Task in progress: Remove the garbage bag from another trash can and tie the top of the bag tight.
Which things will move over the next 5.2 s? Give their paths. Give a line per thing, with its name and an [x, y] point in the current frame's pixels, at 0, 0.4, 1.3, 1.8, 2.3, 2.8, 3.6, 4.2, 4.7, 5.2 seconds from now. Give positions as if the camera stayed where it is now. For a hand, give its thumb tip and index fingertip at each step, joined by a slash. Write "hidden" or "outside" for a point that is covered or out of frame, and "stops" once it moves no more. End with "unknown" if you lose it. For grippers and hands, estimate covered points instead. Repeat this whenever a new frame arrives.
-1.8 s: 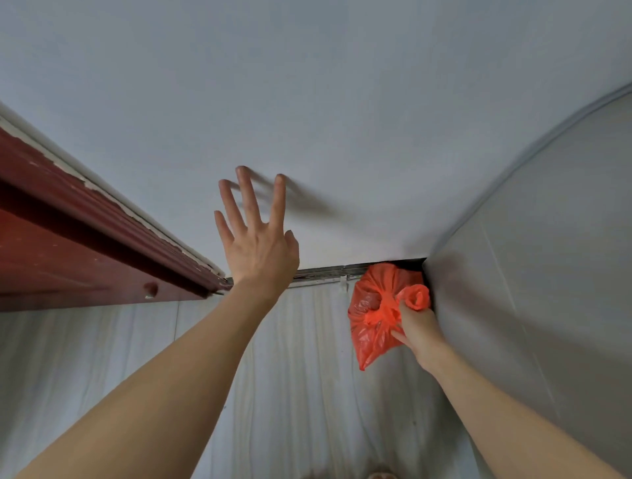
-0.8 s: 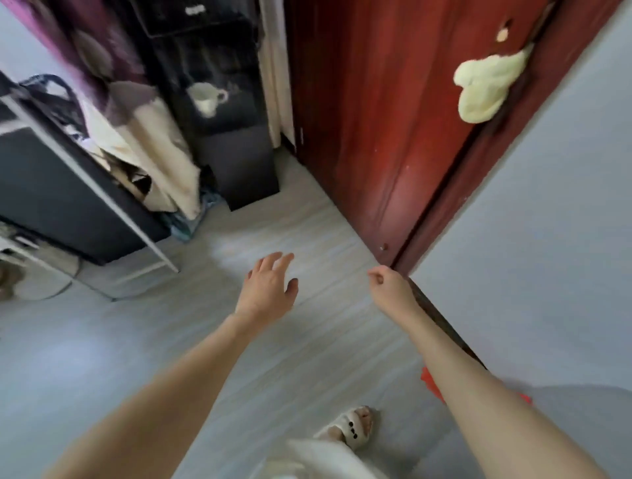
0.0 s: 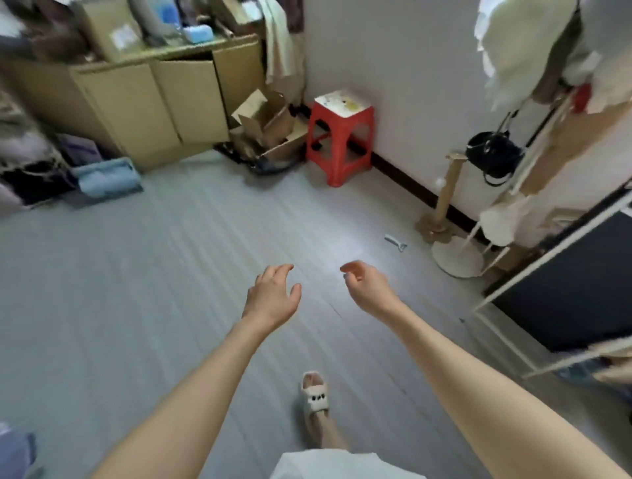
left hand: [296, 282]/[288, 263] [119, 201]/[110, 194] outside outside outside outside outside outside outside outside
right hand: [350, 274]/[340, 269] [177, 182]/[172, 187] outside outside outside outside outside outside outside outside

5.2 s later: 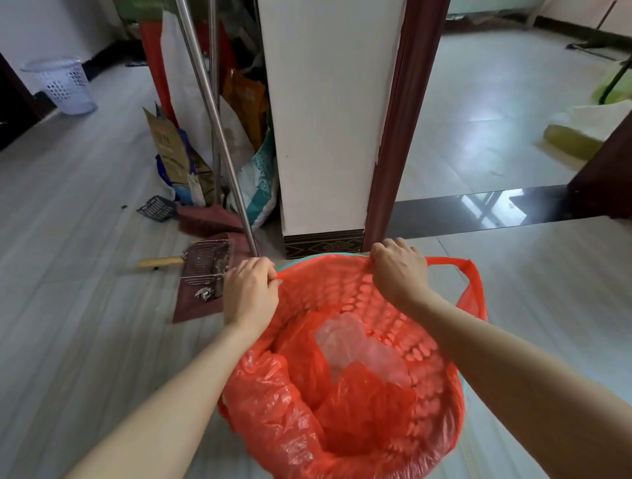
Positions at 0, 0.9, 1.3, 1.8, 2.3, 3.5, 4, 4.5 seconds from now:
large red garbage bag: [341, 373] [345, 397] [343, 333] [343, 325] [349, 267] outside outside outside
light blue perforated trash can: [341, 370] [344, 352] [337, 303] [397, 350] stops
left hand: [277, 286]/[274, 284] [267, 391]/[222, 353] [248, 303]/[235, 312] [296, 264]/[305, 264] [287, 158]/[288, 134] [630, 411]/outside outside outside
right hand: [380, 260]/[375, 254] [447, 370]/[453, 325] [439, 298]/[436, 301] [408, 258]/[387, 253] [475, 146]/[464, 118] outside unknown

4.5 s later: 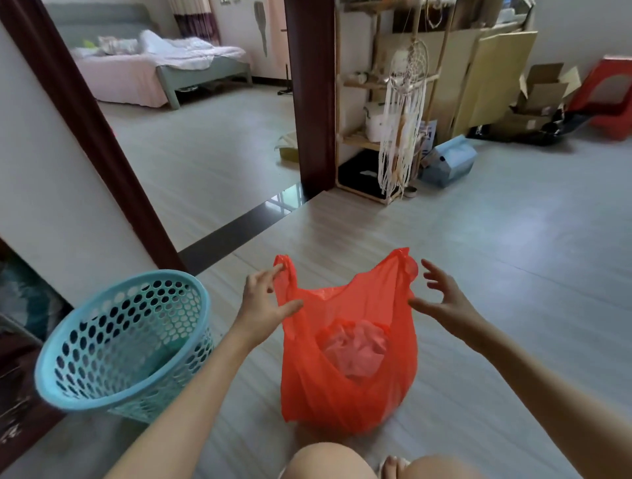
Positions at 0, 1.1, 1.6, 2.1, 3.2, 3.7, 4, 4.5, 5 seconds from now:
large red garbage bag: [348, 356] [345, 336] [349, 337] [354, 345] [357, 346] [354, 350] [359, 356] [354, 353] [358, 349]
left hand: [304, 303]/[283, 269] [290, 288]/[294, 283] [288, 297]/[300, 299] [310, 308]/[310, 312] [323, 302]/[326, 313] [334, 309]/[340, 319] [336, 310]/[343, 316] [342, 314]/[349, 325] [347, 303]/[347, 302]
right hand: [408, 302]/[420, 264] [411, 282]/[397, 287] [410, 299]/[404, 304] [417, 301]/[406, 305] [409, 323]/[403, 321] [386, 319]/[387, 317] [396, 332]/[385, 329] [387, 324]/[392, 324] [379, 322]/[370, 326]

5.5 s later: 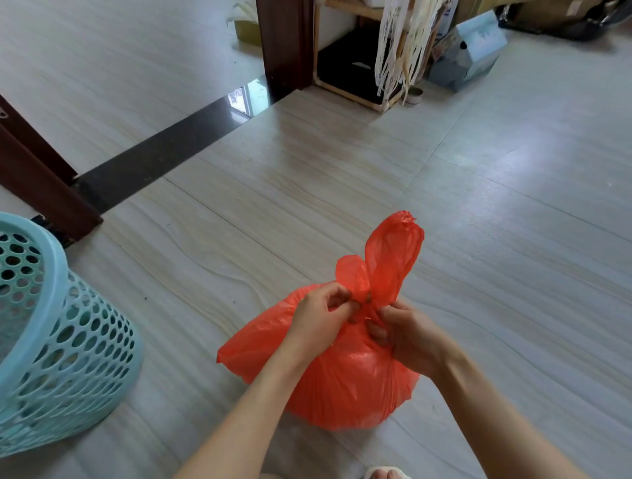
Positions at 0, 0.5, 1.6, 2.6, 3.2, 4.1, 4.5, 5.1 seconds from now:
large red garbage bag: [336, 360] [332, 366] [336, 357] [332, 354] [336, 377] [346, 372] [341, 379] [326, 376]
left hand: [359, 305]/[360, 304] [337, 327]/[347, 313] [346, 328]/[342, 317] [294, 325]/[279, 359] [260, 360]/[283, 365] [362, 310]/[364, 315] [337, 314]/[354, 341] [340, 302]/[341, 335]
right hand: [364, 308]/[362, 301] [365, 296]/[361, 277] [364, 313]/[364, 317] [383, 296]/[369, 283] [402, 331]/[386, 317] [455, 302]/[453, 287] [368, 269]/[361, 266] [413, 265]/[405, 260]

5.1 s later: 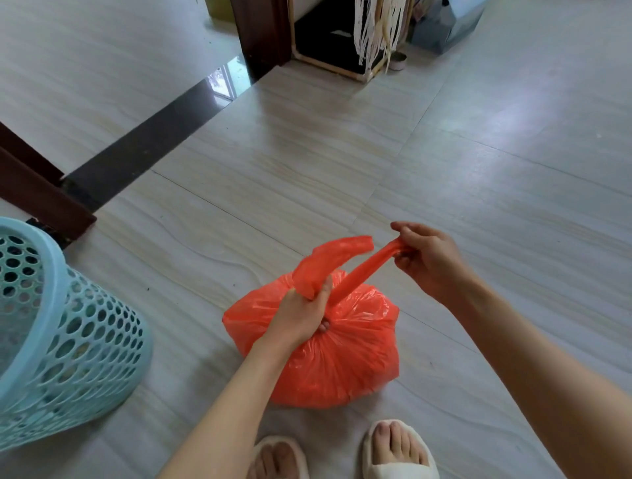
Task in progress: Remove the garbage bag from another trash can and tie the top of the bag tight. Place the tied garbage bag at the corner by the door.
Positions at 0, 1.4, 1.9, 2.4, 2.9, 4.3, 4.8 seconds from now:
large red garbage bag: [324, 344] [330, 342] [308, 343] [311, 348] [304, 361] hidden hidden
left hand: [331, 274]/[335, 305] [319, 321]/[318, 300] [318, 337]/[339, 299] [325, 308]/[327, 281] [282, 336]/[283, 331] unknown
right hand: [399, 233]/[390, 228] [390, 312]/[380, 309] [345, 301]/[334, 315] [360, 289]/[394, 315] [394, 303]/[422, 331] unknown

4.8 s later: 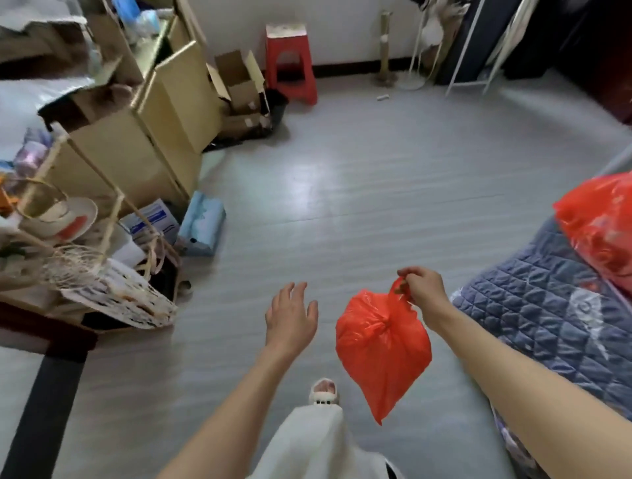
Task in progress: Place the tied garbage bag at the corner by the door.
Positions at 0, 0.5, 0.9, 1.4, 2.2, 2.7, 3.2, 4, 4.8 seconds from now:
large red garbage bag: [382, 348] [437, 172] [489, 89] [532, 39] outside outside outside outside outside
left hand: [313, 301]/[301, 281] [403, 152]/[397, 140] [459, 77]/[453, 72] [508, 32]/[505, 30] outside outside outside outside outside
right hand: [410, 285]/[395, 274] [465, 150]/[463, 148] [506, 87]/[502, 85] [561, 43]/[559, 38] outside outside outside outside outside

